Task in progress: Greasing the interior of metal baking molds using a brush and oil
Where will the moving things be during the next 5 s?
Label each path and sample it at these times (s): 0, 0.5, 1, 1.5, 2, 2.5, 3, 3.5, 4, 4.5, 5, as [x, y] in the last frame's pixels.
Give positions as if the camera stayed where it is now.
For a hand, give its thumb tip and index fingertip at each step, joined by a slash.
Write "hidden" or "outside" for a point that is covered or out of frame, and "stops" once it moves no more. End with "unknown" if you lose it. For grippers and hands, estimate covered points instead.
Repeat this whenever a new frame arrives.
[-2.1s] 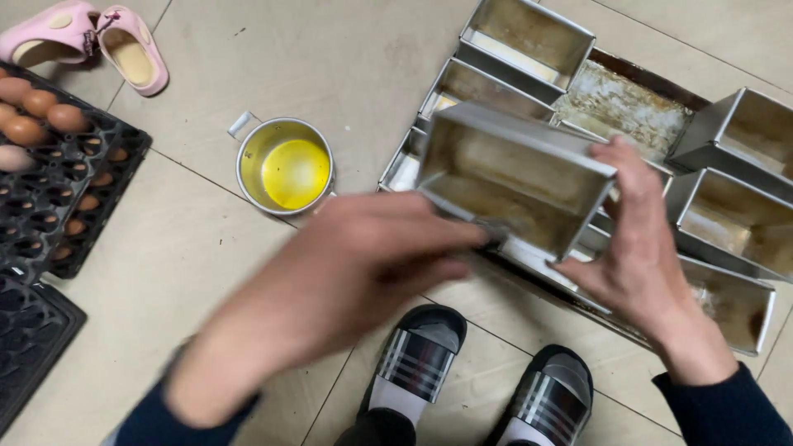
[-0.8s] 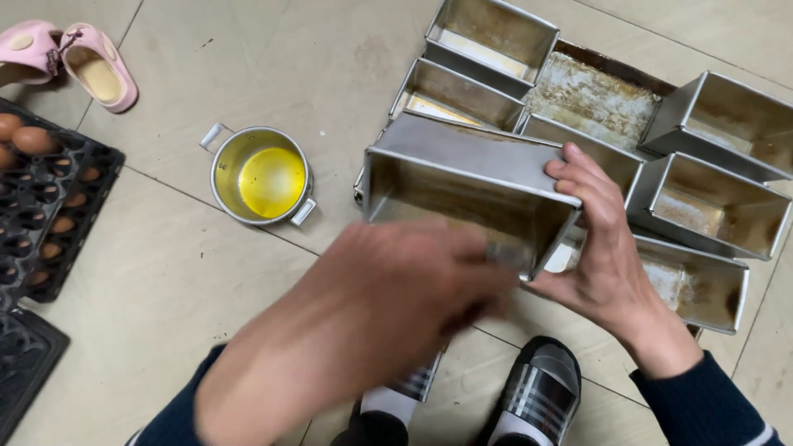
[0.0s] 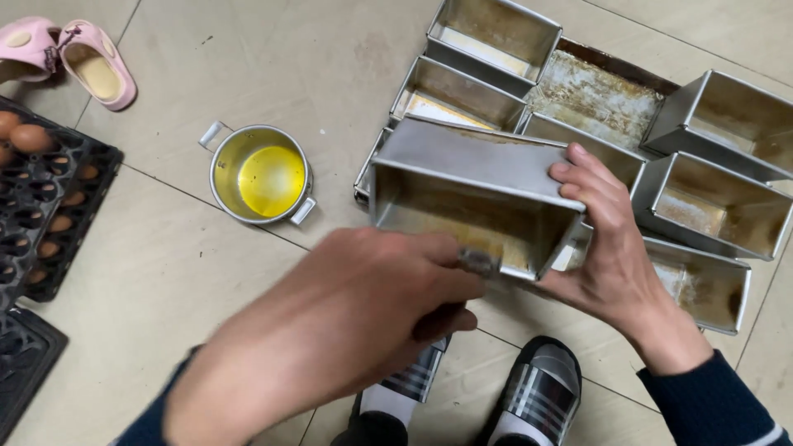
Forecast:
metal loaf mold: [477, 198] [483, 191] [488, 192] [466, 194] [456, 198] [470, 195] [485, 190] [472, 191] [475, 190] [525, 165] [495, 221]
wooden-handled pastry brush: [466, 266] [421, 215] [430, 204] [421, 213] [424, 208] [427, 203] [401, 234] [420, 207] [460, 239] [233, 175] [280, 176]
left hand: [450, 295]/[480, 276] [418, 256]/[439, 236] [426, 249]/[440, 235] [435, 243]/[416, 250] [423, 228]/[413, 240] [424, 235]/[413, 241] [398, 274]/[398, 272] [413, 253]/[433, 236] [455, 291]/[468, 271] [244, 180]/[251, 170] [280, 167]/[282, 174]
right hand: [516, 267]/[562, 190] [521, 264]/[576, 182] [520, 264]/[576, 182] [521, 258]/[542, 185] [512, 257]/[533, 188] [523, 256]/[549, 180] [526, 254]/[573, 178] [513, 255]/[569, 180] [511, 253]/[565, 177] [552, 249]/[628, 129] [552, 278]/[569, 183]

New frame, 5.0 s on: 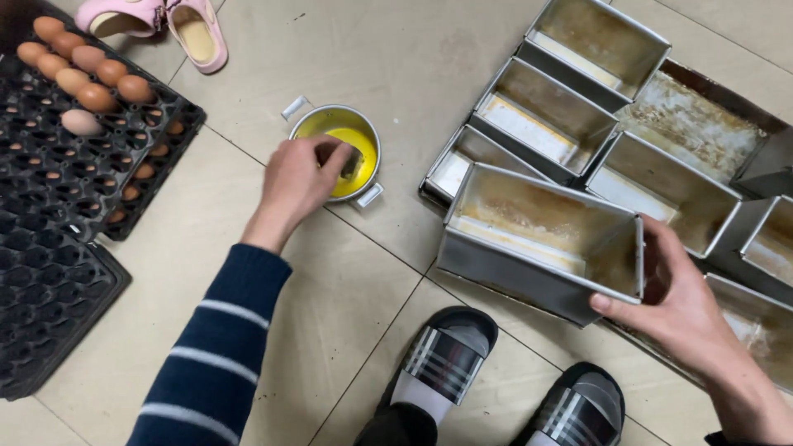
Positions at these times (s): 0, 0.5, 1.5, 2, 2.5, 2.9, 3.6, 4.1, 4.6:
metal loaf mold: [543, 242] [505, 266] [502, 312] [508, 333] [507, 321] [518, 323] [510, 322] [512, 339] [513, 336]
wooden-handled pastry brush: [339, 159] [315, 167] [528, 208] [545, 296] [523, 248] [530, 310] [495, 264] [553, 303] [507, 251]
left hand: [342, 151]/[340, 157] [320, 167]/[321, 160] [572, 232]/[558, 247] [565, 282]/[555, 297] [559, 265]/[542, 281] [542, 298]/[527, 300] [530, 276]/[510, 286] [585, 297]/[562, 306] [542, 274]/[534, 283]
right hand: [594, 308]/[625, 219] [563, 323]/[583, 229] [569, 346]/[549, 254] [575, 356]/[549, 261] [569, 356]/[555, 257] [574, 357]/[559, 256] [584, 360]/[563, 259] [584, 361]/[551, 263] [591, 372]/[563, 269]

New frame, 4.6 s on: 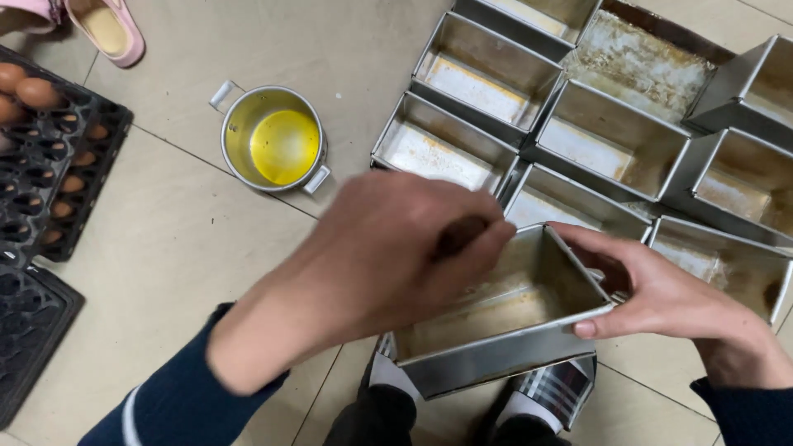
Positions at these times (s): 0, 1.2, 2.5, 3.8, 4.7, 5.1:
metal loaf mold: [502, 312] [521, 302] [508, 309] [498, 332] [687, 5] [693, 10]
wooden-handled pastry brush: [458, 235] [447, 266] [442, 286] [510, 277] [349, 145] [354, 139]
left hand: [496, 256]/[491, 265] [471, 280]/[447, 297] [464, 308]/[442, 315] [543, 269]/[516, 289] [340, 133]/[348, 135] [342, 132]/[349, 136]
right hand: [583, 339]/[546, 235] [620, 324]/[578, 226] [600, 336]/[562, 227] [578, 328]/[524, 235] [662, 96]/outside [660, 115]/[709, 19]

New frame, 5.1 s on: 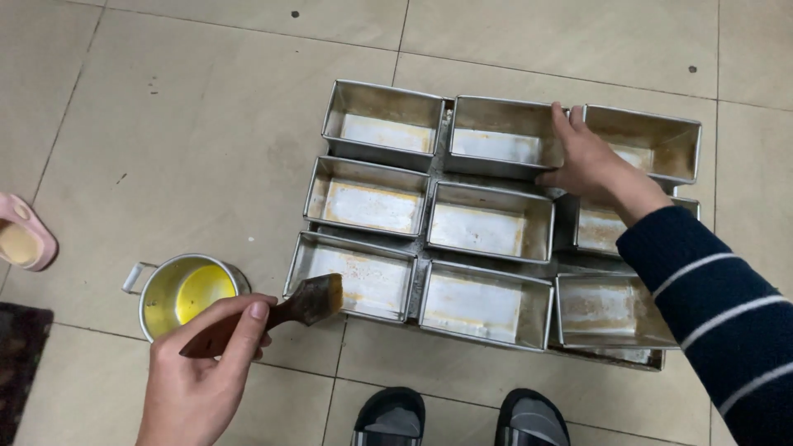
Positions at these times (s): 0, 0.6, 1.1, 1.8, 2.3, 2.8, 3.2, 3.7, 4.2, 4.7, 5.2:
metal loaf mold: [506, 138] [357, 158] stops
metal loaf mold: [613, 312] [613, 312] [613, 312] [542, 230] [403, 317] [376, 322] [357, 338] [363, 320] [361, 323] stops
wooden-handled pastry brush: [275, 315] [282, 311] [255, 348] [173, 326] [154, 321] [175, 334] [363, 355] [358, 355] [373, 357] [364, 358] [373, 361]
large worn metal baking tray: [491, 235] [491, 235] [389, 187] [275, 247] stops
left hand: [261, 316]/[272, 312] [264, 310]/[276, 306] [239, 351]/[255, 339] [162, 326]/[170, 318] [151, 320]/[163, 312] [175, 342]/[180, 328] [355, 354]/[373, 349] [371, 344]/[374, 355] [378, 343]/[380, 356] [367, 341]/[370, 365] [380, 351]/[380, 378]
right hand: [552, 184]/[555, 105] [665, 316]/[643, 317] [570, 265]/[571, 256] [579, 275]/[601, 204] [468, 349]/[486, 249] [424, 373]/[460, 275] [407, 399]/[436, 300] [412, 385]/[446, 295] [416, 387]/[443, 295] stops

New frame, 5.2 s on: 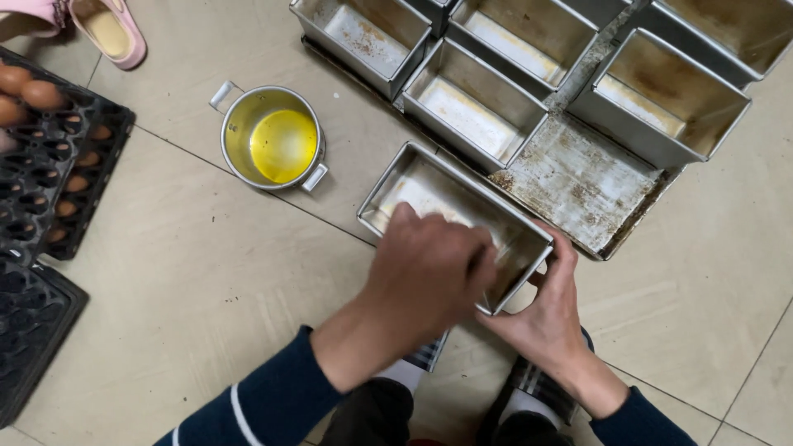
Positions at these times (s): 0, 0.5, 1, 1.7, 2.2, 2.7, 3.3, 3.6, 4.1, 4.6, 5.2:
metal loaf mold: [455, 227] [458, 224] [458, 222] [458, 227] [456, 225] [454, 228] [453, 231] [457, 227] [460, 218] [466, 217] [463, 212]
wooden-handled pastry brush: [477, 258] [451, 241] [431, 221] [431, 264] [457, 244] [452, 228] [474, 272] [445, 263] [468, 249] [425, 239] [439, 219]
left hand: [492, 249]/[478, 277] [473, 239]/[472, 258] [438, 240]/[438, 244] [449, 254]/[455, 246] [443, 260]/[461, 240] [453, 268]/[466, 254] [463, 271]/[471, 256] [458, 250]/[458, 252] [481, 235]/[480, 240] [444, 233]/[446, 236] [457, 230]/[465, 221]
right hand: [468, 308]/[542, 220] [475, 304]/[546, 221] [474, 300]/[551, 222] [472, 305]/[547, 227] [470, 304]/[546, 225] [472, 309]/[543, 227] [476, 311]/[542, 227] [478, 306]/[546, 224] [480, 301]/[552, 219] [482, 293]/[557, 217] [477, 292]/[553, 209]

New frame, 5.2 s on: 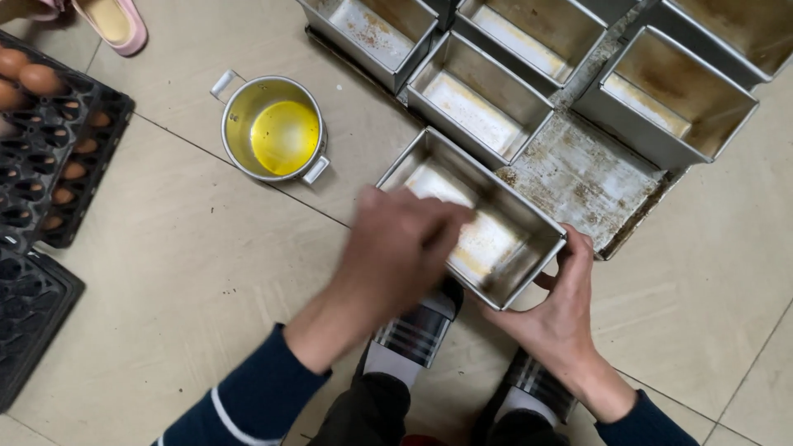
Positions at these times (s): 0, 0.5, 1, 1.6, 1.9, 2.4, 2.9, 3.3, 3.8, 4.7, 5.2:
metal loaf mold: [471, 218] [473, 224] [471, 229] [481, 227] [478, 228] [470, 243] [487, 256] [481, 255] [486, 256] [471, 259] [462, 259]
wooden-handled pastry brush: [451, 223] [463, 288] [270, 144] [246, 112] [266, 137] [420, 230] [433, 240] [454, 256] [416, 219] [441, 246] [458, 263]
left hand: [469, 236]/[477, 227] [472, 277]/[479, 265] [274, 141]/[274, 133] [254, 101]/[260, 99] [272, 140]/[275, 133] [438, 220]/[440, 225] [455, 222]/[444, 241] [465, 234]/[459, 246] [441, 208]/[443, 217] [454, 252]/[442, 258] [455, 260]/[447, 263]
right hand: [479, 299]/[562, 223] [489, 301]/[564, 219] [486, 302]/[557, 218] [491, 299]/[567, 218] [489, 301]/[570, 219] [487, 320]/[555, 213] [489, 326]/[546, 227] [492, 331]/[547, 233] [494, 331]/[559, 229] [506, 343]/[528, 215] [505, 330]/[520, 216]

